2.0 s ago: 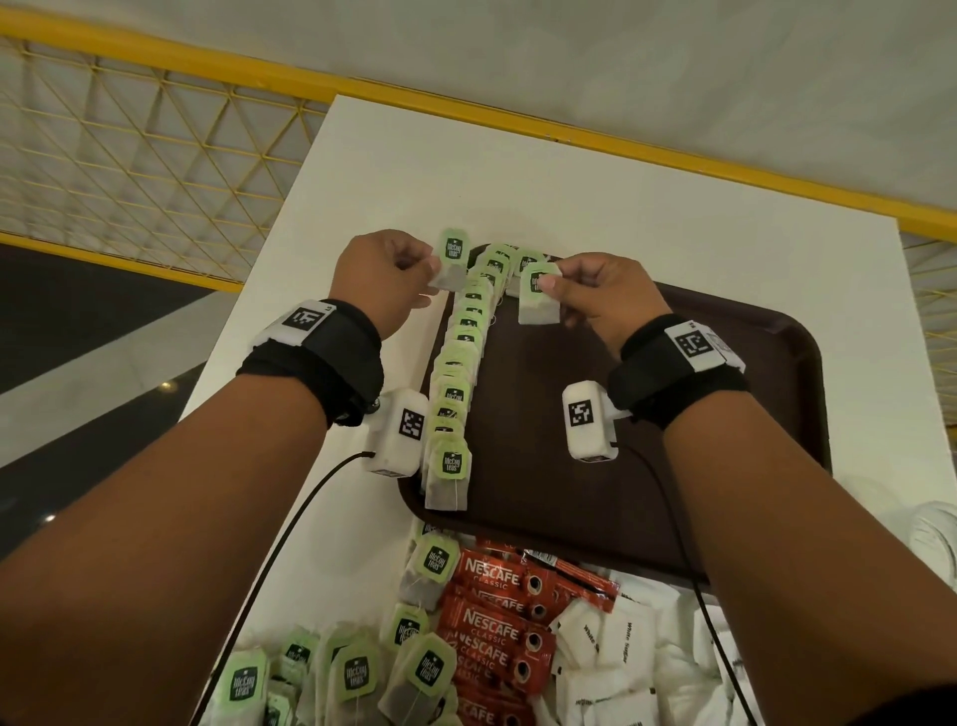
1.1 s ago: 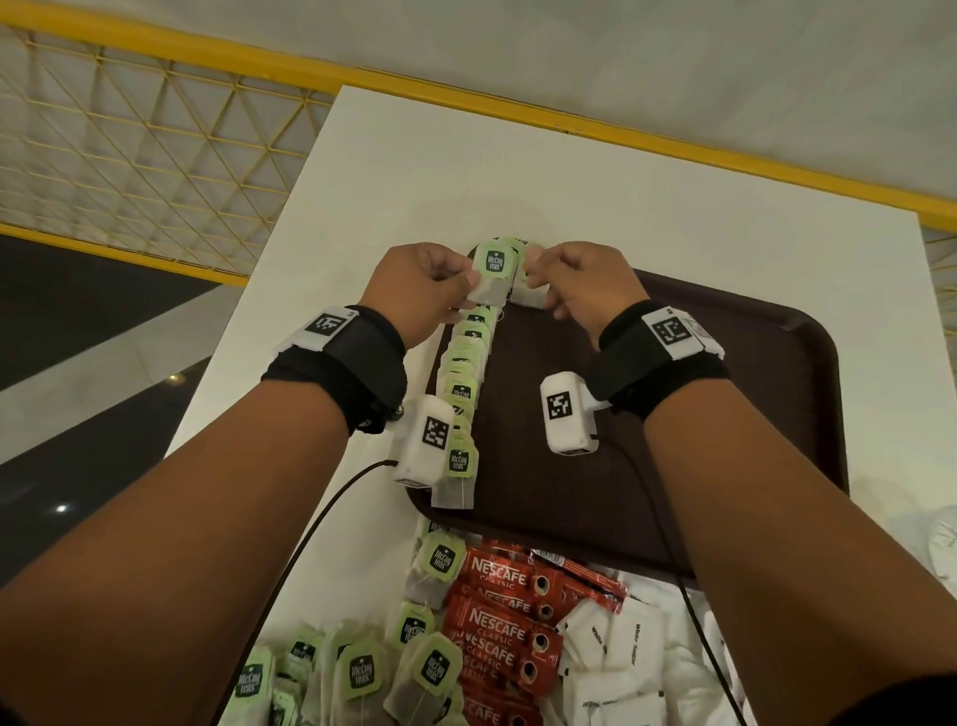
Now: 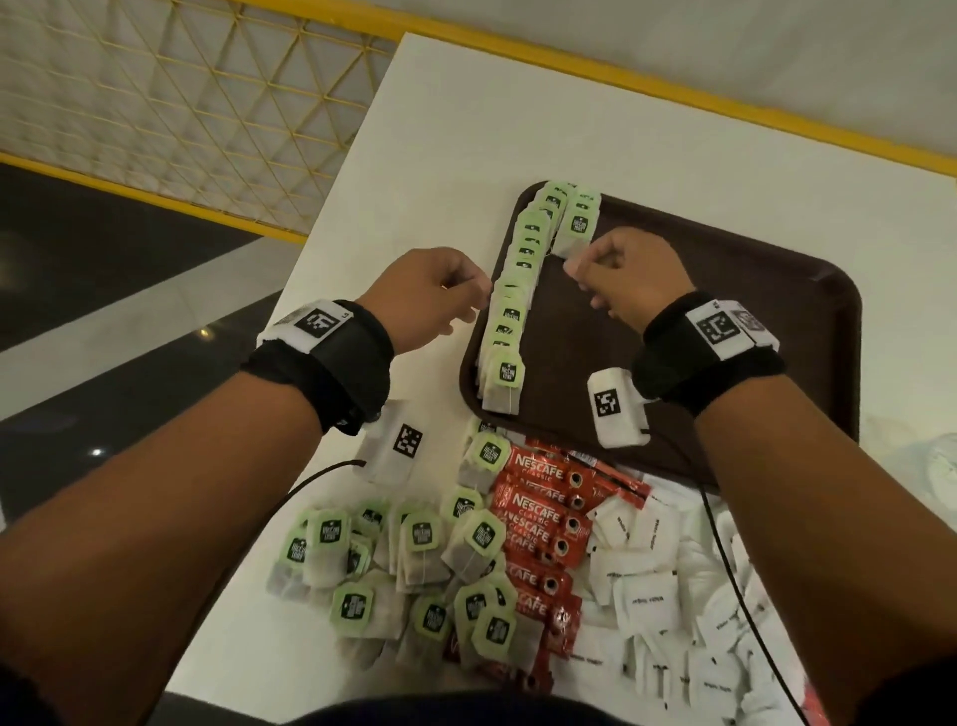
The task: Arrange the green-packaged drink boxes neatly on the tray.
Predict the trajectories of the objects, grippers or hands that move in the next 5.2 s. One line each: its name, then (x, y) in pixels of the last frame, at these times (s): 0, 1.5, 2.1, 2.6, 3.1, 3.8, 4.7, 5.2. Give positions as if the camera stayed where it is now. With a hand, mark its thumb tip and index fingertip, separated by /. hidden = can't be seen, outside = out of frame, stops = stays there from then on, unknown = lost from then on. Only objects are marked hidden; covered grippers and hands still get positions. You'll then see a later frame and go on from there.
green-tagged tea bag: (461, 509) (514, 438) (555, 404) (580, 285) (569, 247) hidden hidden hidden
green-tagged tea bag: (483, 461) (483, 432) (484, 440) (521, 302) (519, 260) (560, 254) stops
small bunch of green-tagged tea bags: (474, 543) (474, 543) (474, 543) (474, 543) (474, 543) (474, 543) (474, 543) (460, 522)
left hand: (481, 278)/(484, 286) (481, 447)/(464, 423) (470, 441)/(471, 432) (513, 298)/(505, 291) (507, 249)/(503, 249) (529, 236)/(524, 232) (440, 433)/(435, 431) (427, 561)/(405, 499)
right hand: (569, 258)/(580, 265) (526, 442)/(540, 440) (565, 407)/(570, 402) (592, 281)/(598, 282) (573, 242)/(589, 242) (570, 258)/(575, 259) (481, 464)/(492, 456) (451, 545)/(472, 489)

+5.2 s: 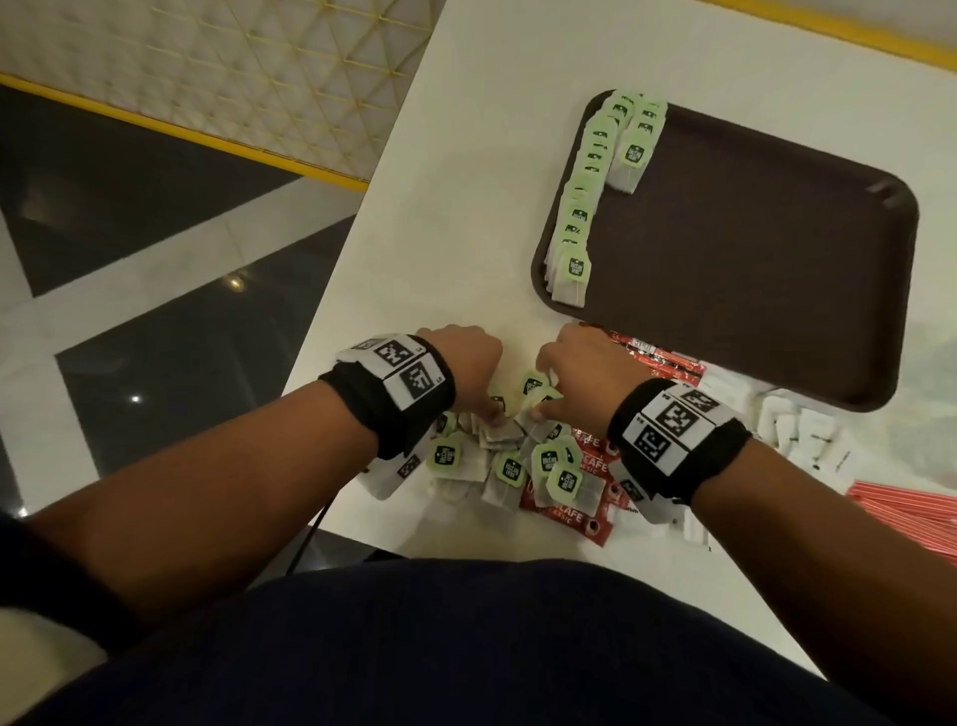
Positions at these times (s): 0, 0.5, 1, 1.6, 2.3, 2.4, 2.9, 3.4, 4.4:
bunch of green-tagged tea bags: (493, 413) (495, 386) (531, 253) (601, 220) (625, 205) (626, 203) (614, 211) (579, 184) (582, 191)
small bunch of green-tagged tea bags: (534, 394) (534, 388) (562, 322) (612, 255) hidden hidden hidden hidden hidden
green-tagged tea bag: hidden hidden hidden (605, 189) (641, 160) (646, 157) (654, 169) (625, 174) hidden
green-tagged tea bag: hidden hidden hidden hidden (655, 196) (657, 191) (637, 194) (594, 161) (647, 149)
left hand: (506, 423)/(483, 375) (500, 385)/(497, 367) (539, 240)/(537, 238) (621, 252)/(615, 200) (630, 216)/(627, 179) (631, 214)/(631, 178) (619, 213)/(612, 185) (581, 182)/(568, 162) (589, 184)/(571, 167)
right hand: (527, 412)/(542, 370) (532, 392)/(542, 374) (566, 316)/(576, 300) (609, 226)/(622, 207) (650, 204)/(648, 206) (661, 195)/(662, 201) (663, 182)/(661, 179) (635, 179)/(643, 182) (652, 151)/(658, 149)

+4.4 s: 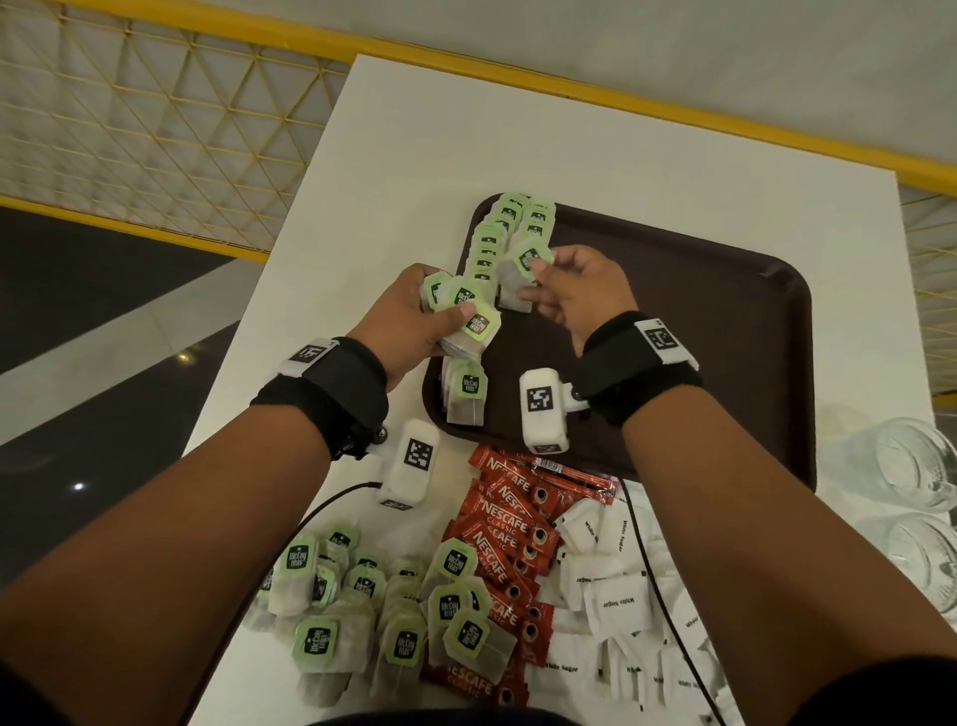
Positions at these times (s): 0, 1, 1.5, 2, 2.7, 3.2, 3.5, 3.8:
bunch of green-tagged tea bags: (462, 311) (442, 294) (442, 290) (435, 294) (438, 294) (422, 307) (440, 316) (449, 320)
green-tagged tea bag: hidden (463, 307) (507, 298) (509, 304) hidden hidden hidden hidden
green-tagged tea bag: hidden hidden (460, 302) (452, 307) (503, 314) (510, 316) (498, 334) hidden
green-tagged tea bag: hidden hidden hidden hidden (453, 297) (438, 314) (459, 321) (472, 324)
left hand: (468, 305)/(452, 284) (455, 286)/(434, 270) (446, 285)/(431, 269) (438, 289)/(426, 273) (456, 294)/(444, 281) (439, 312)/(428, 296) (462, 322)/(446, 303) (460, 326)/(455, 308)
right hand: (533, 264)/(539, 262) (476, 299)/(488, 312) (519, 303)/(527, 303) (520, 299)/(531, 307) (511, 318)/(521, 317) (515, 313)/(531, 313) (481, 301)/(491, 315) (489, 316)/(495, 312)

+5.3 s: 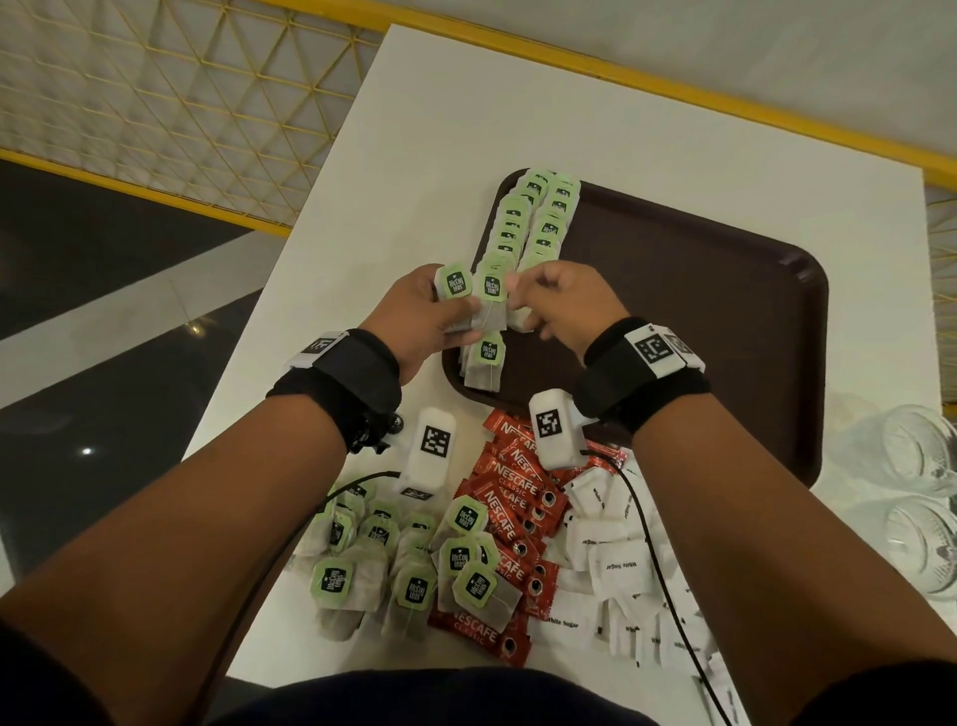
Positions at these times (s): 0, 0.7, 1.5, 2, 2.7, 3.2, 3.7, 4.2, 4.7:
bunch of green-tagged tea bags: (470, 292) (455, 298) (478, 315) (457, 311) hidden hidden hidden hidden hidden
green-tagged tea bag: (490, 298) (527, 308) hidden hidden hidden hidden hidden hidden hidden
green-tagged tea bag: hidden (454, 293) (505, 310) (520, 321) hidden hidden hidden hidden hidden
green-tagged tea bag: hidden hidden hidden (457, 311) (520, 331) (521, 329) (524, 356) stops
left hand: (479, 303)/(482, 284) (458, 293)/(471, 287) (483, 314)/(489, 304) (450, 301)/(450, 300) (472, 311)/(471, 305) (421, 310)/(428, 307) (395, 440)/(393, 435) (423, 463)/(422, 456) (470, 553)/(474, 504)
right hand: (507, 277)/(511, 293) (534, 304)/(547, 301) (518, 305)/(521, 307) (527, 309)/(537, 319) (526, 327)/(531, 328) (524, 319)/(547, 332) (449, 546)/(460, 493) (476, 560)/(479, 544) (481, 533)/(482, 520)

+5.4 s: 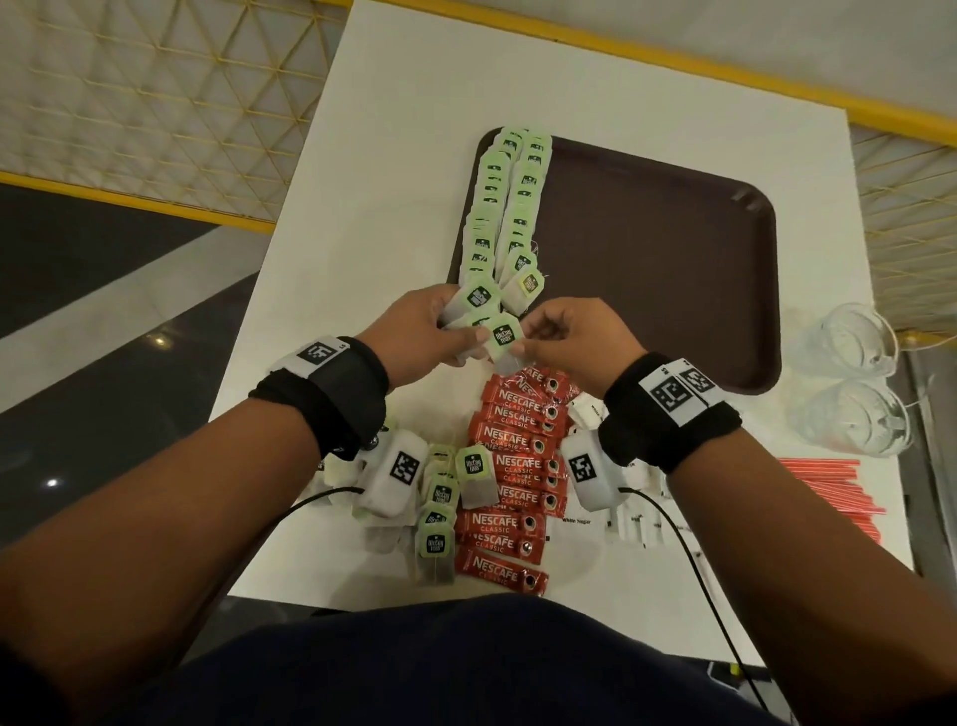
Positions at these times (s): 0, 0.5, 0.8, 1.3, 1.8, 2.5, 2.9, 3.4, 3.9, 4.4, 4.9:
green-tagged tea bag: (505, 343) (524, 292) (517, 287) hidden hidden hidden hidden hidden hidden hidden hidden
green-tagged tea bag: (478, 325) (455, 280) (469, 275) (516, 296) (517, 311) (525, 295) (521, 304) (518, 314) (512, 313) hidden hidden
green-tagged tea bag: (471, 301) (441, 253) (447, 252) (490, 264) (496, 293) (483, 289) (494, 273) (496, 270) (488, 273) (509, 287) (513, 310)
left hand: (488, 332)/(487, 318) (456, 267)/(458, 263) (466, 264)/(466, 259) (500, 265)/(502, 264) (500, 301)/(480, 315) (488, 288)/(472, 298) (502, 272)/(499, 277) (504, 266)/(503, 266) (494, 269)/(493, 268) (505, 285)/(491, 300) (447, 273)/(449, 281)
right hand: (511, 348)/(519, 340) (535, 299)/(543, 299) (521, 288)/(543, 286) (529, 287)/(532, 285) (514, 296)/(539, 282) (525, 276)/(528, 265) (529, 282)/(532, 289) (538, 287)/(541, 312) (529, 283)/(533, 288) (510, 292)/(519, 289) (515, 323)/(534, 312)

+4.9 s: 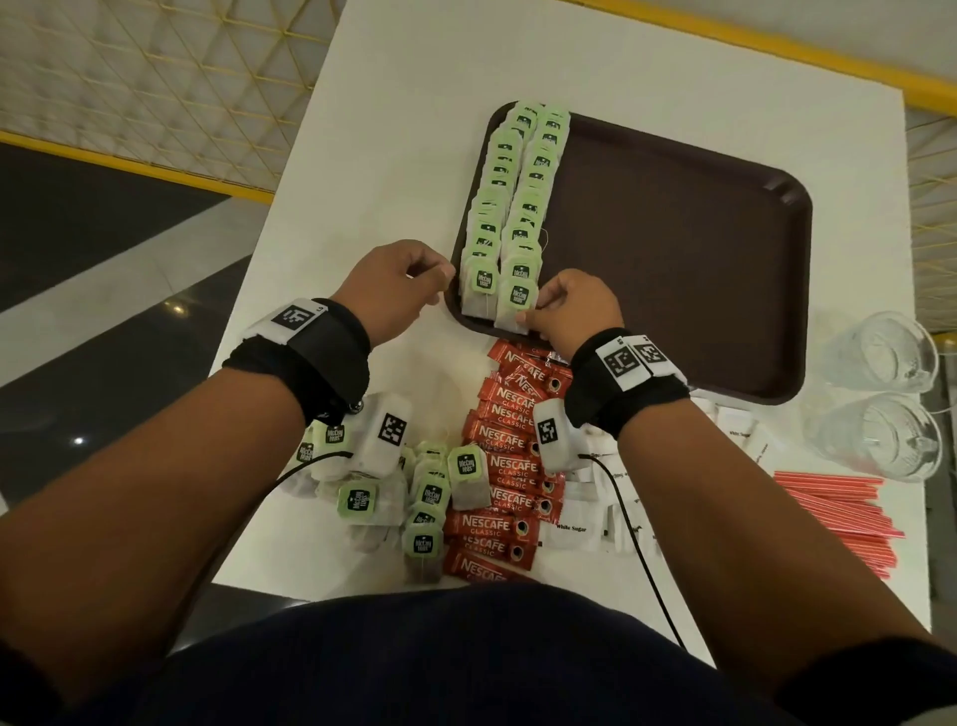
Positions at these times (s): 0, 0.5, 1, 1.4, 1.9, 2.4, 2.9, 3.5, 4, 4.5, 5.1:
bunch of green-tagged tea bags: hidden (327, 450) (323, 441) (322, 446) (301, 408) (368, 323) (441, 269) (439, 261) (432, 256) (402, 271) (395, 269)
small bunch of green-tagged tea bags: hidden (366, 442) (367, 435) (361, 437) (366, 419) (409, 380) (464, 323) (466, 285) hidden hidden hidden
green-tagged tea bag: hidden hidden hidden hidden hidden hidden hidden (467, 271) (475, 267) (484, 286) (477, 292)
left hand: (446, 262)/(448, 270) (365, 349)/(363, 348) (335, 453)/(312, 402) (332, 451)/(309, 419) (317, 407)/(297, 382) (401, 315)/(384, 316) (480, 291)/(474, 260) (465, 271)/(454, 246) (473, 300)/(468, 257) (429, 302)/(414, 257) (422, 302)/(411, 255)
right hand: (518, 317)/(539, 306) (468, 395)/(480, 386) (361, 449)/(386, 412) (347, 465)/(376, 419) (369, 415)/(385, 385) (419, 378)/(425, 340) (471, 296)/(476, 264) (469, 283)/(488, 276) (476, 274)/(490, 270) (493, 291)/(504, 285) (484, 296)/(499, 286)

